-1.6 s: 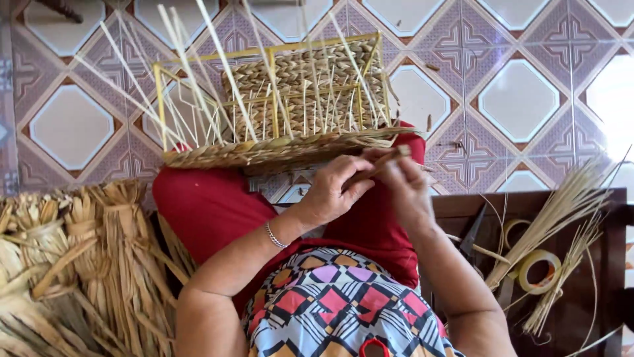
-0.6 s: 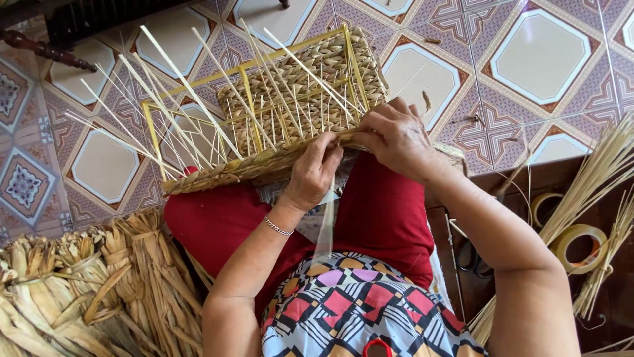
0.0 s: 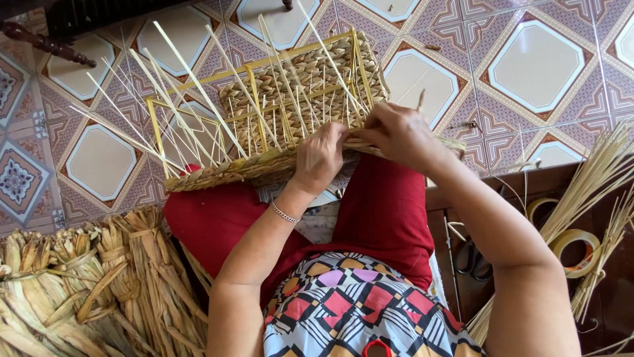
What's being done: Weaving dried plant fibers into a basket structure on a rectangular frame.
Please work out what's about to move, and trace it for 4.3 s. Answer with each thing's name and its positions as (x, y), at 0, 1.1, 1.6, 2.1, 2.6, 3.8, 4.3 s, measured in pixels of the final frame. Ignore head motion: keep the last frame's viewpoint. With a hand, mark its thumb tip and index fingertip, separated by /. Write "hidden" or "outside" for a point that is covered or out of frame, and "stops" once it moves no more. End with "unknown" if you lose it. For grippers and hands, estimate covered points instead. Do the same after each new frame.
long dried fiber strand: (396, 141) (410, 127) (403, 136) (399, 151) (405, 171) (387, 143) (397, 143)
left hand: (341, 131)/(341, 133) (346, 140)/(352, 130) (374, 152)/(363, 140) (359, 142)/(355, 143) (359, 123)/(351, 114) (356, 128)/(342, 97) (361, 128)/(361, 125)
right hand: (362, 131)/(373, 124) (393, 147)/(394, 141) (394, 122)/(398, 122) (372, 135)/(384, 129) (387, 153)/(395, 166) (374, 130)/(369, 126) (377, 124)/(376, 124)

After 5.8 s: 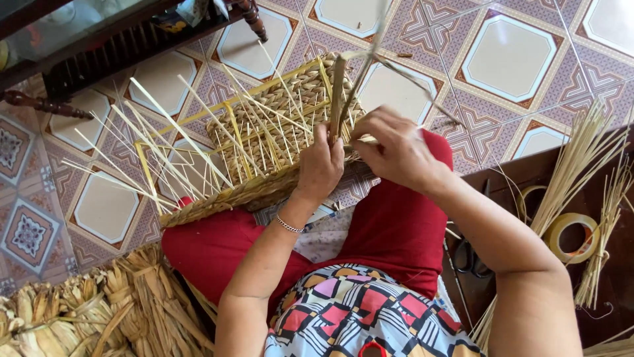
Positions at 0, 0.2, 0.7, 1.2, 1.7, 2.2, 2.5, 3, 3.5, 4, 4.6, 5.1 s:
partly woven basket on yellow rectangular frame: (248, 159) (246, 157) (245, 162) (248, 162) (245, 158) (249, 160) (248, 159) (243, 147) (288, 72) (295, 127) (284, 143) (277, 162)
long dried fiber strand: (339, 94) (328, 88) (333, 94) (331, 100) (338, 86) (348, 89) (346, 95) (325, 73) (336, 109) (413, 208) (386, 207) (375, 200)
left hand: (341, 139)/(333, 126) (338, 139)/(323, 120) (341, 139)/(334, 135) (347, 159)/(341, 144) (339, 146)/(341, 138) (343, 150)/(341, 148) (343, 133)/(338, 148) (319, 117)/(316, 137) (237, 105)/(239, 121) (235, 178)/(243, 178) (245, 199)/(232, 186) (266, 239)/(249, 210)
right hand: (358, 136)/(357, 132) (349, 139)/(347, 132) (351, 140)/(347, 138) (345, 125)/(335, 120) (372, 122)/(363, 125) (389, 112)/(382, 117) (384, 117)/(377, 129) (376, 109)/(370, 117) (427, 60)/(420, 68) (463, 213)/(453, 208) (473, 204)/(463, 197) (486, 185)/(476, 185)

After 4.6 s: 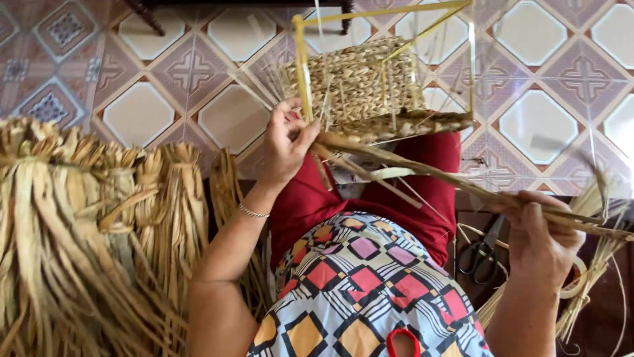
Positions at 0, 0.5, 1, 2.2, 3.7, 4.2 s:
partly woven basket on yellow rectangular frame: (381, 89) (380, 98) (387, 102) (384, 104) (382, 111) (380, 108)
long dried fiber strand: (456, 183) (455, 169) (465, 165) (371, 281) (333, 293) (340, 289)
left hand: (317, 126)/(310, 108) (327, 167)/(326, 133) (325, 171)/(329, 146) (325, 159)/(324, 145) (330, 175)/(321, 165) (321, 169)/(320, 158)
right hand: (536, 212)/(529, 203) (561, 197)/(551, 193) (577, 188)/(563, 184) (395, 187)/(398, 147) (438, 110)/(453, 89) (405, 143)/(405, 137)

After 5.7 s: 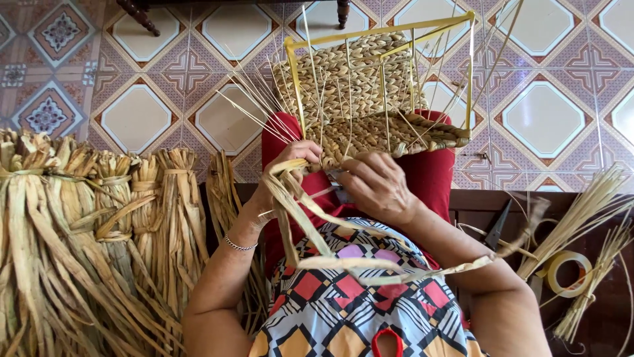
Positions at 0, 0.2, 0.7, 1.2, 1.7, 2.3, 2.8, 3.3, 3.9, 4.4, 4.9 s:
long dried fiber strand: (342, 264) (348, 260) (361, 276) (378, 293) (397, 307) (392, 312) (397, 310) (391, 199) (410, 148) (410, 167) (393, 198)
left hand: (303, 180)/(316, 160) (298, 178)/(320, 165) (308, 184)/(319, 167) (316, 173)/(308, 145) (310, 166)/(309, 160) (304, 182)/(314, 174) (313, 161)/(310, 155) (340, 176)/(327, 161) (323, 175)/(322, 169) (326, 160)/(322, 156) (335, 154)/(335, 150)
right hand: (348, 187)/(340, 175) (379, 170)/(380, 166) (397, 137)/(402, 120) (362, 127)/(367, 121) (347, 189)/(341, 166) (327, 160)/(321, 130) (338, 181)/(333, 170) (380, 146)/(371, 132) (354, 174)/(359, 152) (346, 183)/(351, 176) (353, 195)/(359, 178)

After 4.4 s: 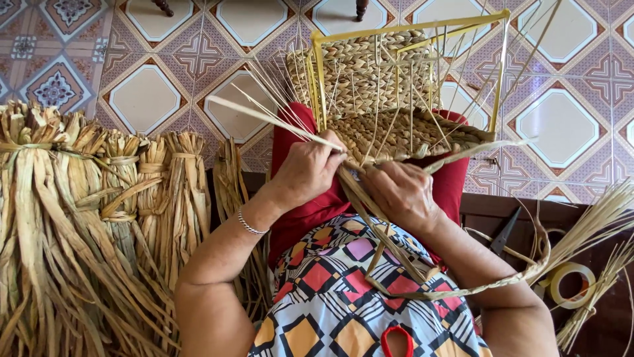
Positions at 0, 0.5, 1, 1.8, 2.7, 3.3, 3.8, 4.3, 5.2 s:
long dried fiber strand: (431, 167) (410, 197) (452, 173) (438, 186) (425, 156) (417, 170) (412, 176) (405, 167) (403, 161)
left hand: (344, 154)/(340, 149) (353, 148)/(355, 143) (364, 149)/(359, 153) (377, 179)/(360, 169) (358, 170)/(357, 160) (362, 139)/(354, 136) (366, 143)/(353, 133) (360, 164)/(373, 144) (381, 175)/(373, 161)
right hand: (363, 178)/(369, 172) (369, 191)/(377, 174) (408, 164)/(408, 157) (404, 157)/(406, 154) (405, 181)/(411, 165) (390, 168)/(397, 163) (385, 186)/(391, 177) (402, 166)/(403, 153) (403, 153)/(399, 148)

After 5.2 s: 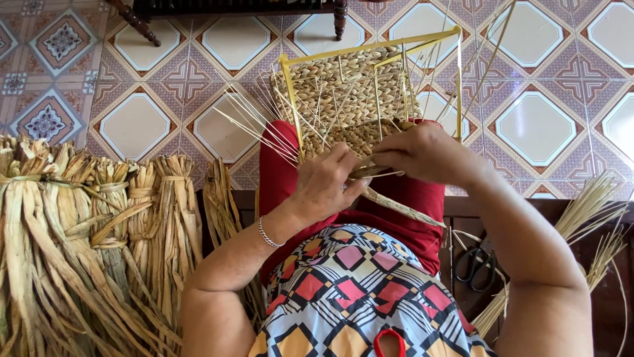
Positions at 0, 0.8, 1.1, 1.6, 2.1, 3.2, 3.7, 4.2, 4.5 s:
partly woven basket on yellow rectangular frame: (369, 114) (371, 111) (369, 109) (367, 115) (356, 124) (320, 131) (329, 129) (344, 132) (360, 129)
long dried fiber strand: (381, 167) (396, 168) (405, 153) (391, 160) (380, 176) (364, 168) (370, 170) (382, 180) (382, 180)
dried fiber strand: hidden hidden hidden hidden hidden hidden (219, 191) (327, 212) hidden
left hand: (363, 182)/(354, 168) (353, 153)/(345, 150) (354, 146)/(348, 145) (358, 144)/(345, 145) (334, 149)/(325, 149) (214, 207)/(215, 207) (226, 206)/(223, 208) (301, 232)/(295, 219) (328, 182)/(325, 157)
right hand: (381, 159)/(377, 154) (384, 169)/(395, 163) (415, 154)/(434, 146) (411, 159)/(423, 164) (397, 181)/(410, 178) (311, 182)/(300, 168) (319, 189)/(308, 173) (356, 188)/(340, 192) (561, 154)/(538, 157)

